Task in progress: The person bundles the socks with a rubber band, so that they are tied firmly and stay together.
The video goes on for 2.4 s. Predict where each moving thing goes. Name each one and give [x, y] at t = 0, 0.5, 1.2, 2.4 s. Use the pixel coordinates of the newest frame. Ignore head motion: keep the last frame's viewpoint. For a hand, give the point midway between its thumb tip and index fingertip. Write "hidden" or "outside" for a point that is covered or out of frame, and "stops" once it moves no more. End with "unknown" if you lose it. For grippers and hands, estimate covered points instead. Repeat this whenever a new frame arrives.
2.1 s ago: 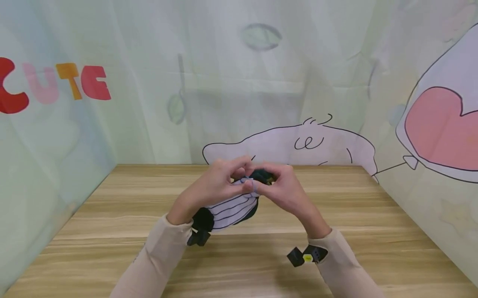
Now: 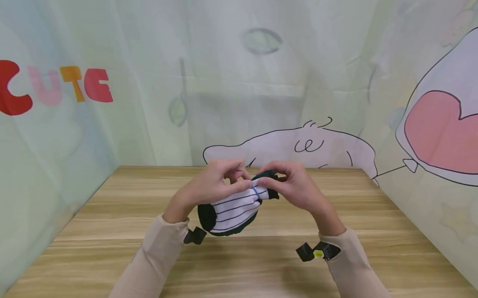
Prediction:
bundle of striped white and dark green socks: [236, 207] [243, 196] [257, 179] [249, 186]
blue rubber band: [255, 193] [268, 178] [289, 162] [279, 181]
left hand: [234, 182] [242, 180] [231, 171] [224, 168]
right hand: [249, 180] [263, 164] [284, 149] [267, 171]

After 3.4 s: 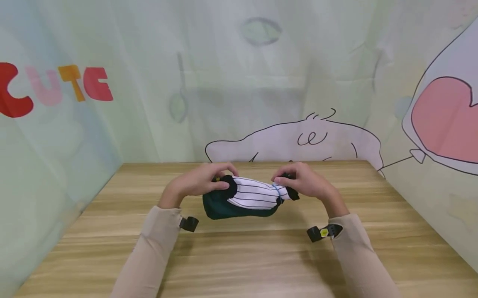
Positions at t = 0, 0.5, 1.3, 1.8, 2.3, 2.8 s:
bundle of striped white and dark green socks: [249, 197] [249, 205] [247, 214] stops
blue rubber band: [278, 191] [277, 200] [274, 208] stops
left hand: [225, 182] [228, 189] [226, 199] [223, 204] [218, 208] [221, 211]
right hand: [264, 181] [263, 188] [262, 198] [261, 203] stops

